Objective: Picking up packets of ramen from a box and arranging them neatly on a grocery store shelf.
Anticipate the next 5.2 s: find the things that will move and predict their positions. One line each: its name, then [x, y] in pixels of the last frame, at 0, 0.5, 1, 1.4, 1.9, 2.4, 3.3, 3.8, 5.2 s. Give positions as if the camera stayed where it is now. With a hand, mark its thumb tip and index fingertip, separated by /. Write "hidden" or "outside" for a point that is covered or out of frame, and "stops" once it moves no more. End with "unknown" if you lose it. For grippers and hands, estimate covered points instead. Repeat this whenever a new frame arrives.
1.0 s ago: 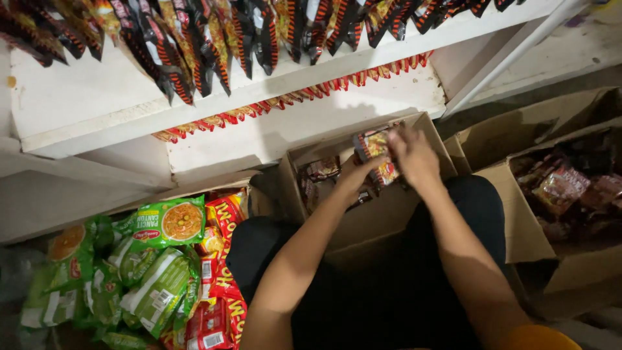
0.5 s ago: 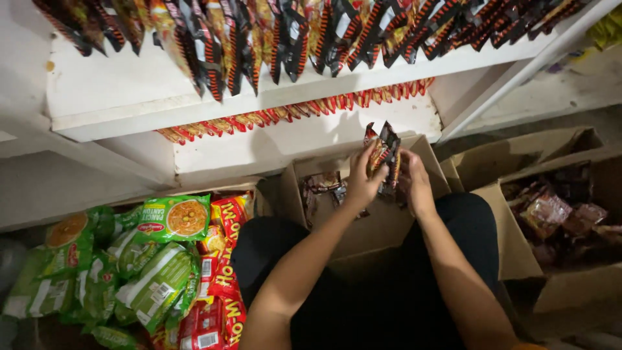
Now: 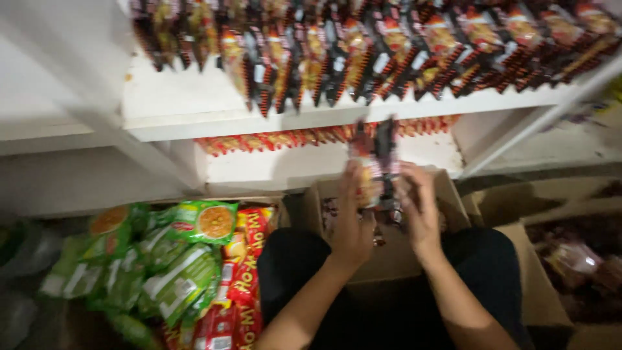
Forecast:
bunch of black ramen packets: [376, 170] [215, 89] [218, 66] [219, 68] [210, 70] [212, 69] [195, 80] [194, 85] [202, 101]
black ramen packet: hidden hidden hidden hidden hidden hidden [354, 228] [358, 227] [375, 204]
left hand: [373, 204]/[356, 169] [192, 110]/[188, 83] [196, 62]/[199, 46] [199, 68]/[198, 54] [231, 83]/[176, 60] [238, 88]/[191, 58] [228, 100]/[211, 94] [253, 97]/[204, 87] [385, 205]/[379, 180]
right hand: [403, 194]/[406, 170] [225, 110]/[227, 76] [225, 85]/[235, 56] [225, 95]/[240, 69] [233, 63]/[254, 46] [237, 80]/[252, 74] [353, 214]/[352, 207] [349, 222]/[348, 213] [398, 244]/[392, 231]

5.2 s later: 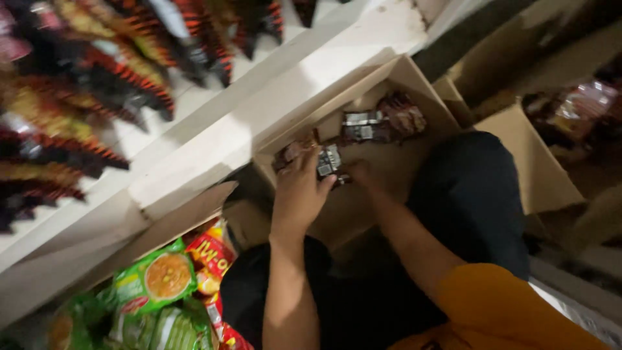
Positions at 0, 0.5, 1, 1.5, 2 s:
black ramen packet: [328, 163] [334, 198] [351, 182] [325, 168] [341, 144]
left hand: [332, 177]/[313, 146] [341, 200]/[324, 170] [320, 183]/[301, 154] [306, 173]/[290, 156] [330, 187]/[305, 159]
right hand: [377, 185]/[367, 170] [344, 184]/[323, 161] [351, 160]/[349, 152] [347, 157]/[339, 141] [367, 113]/[360, 105]

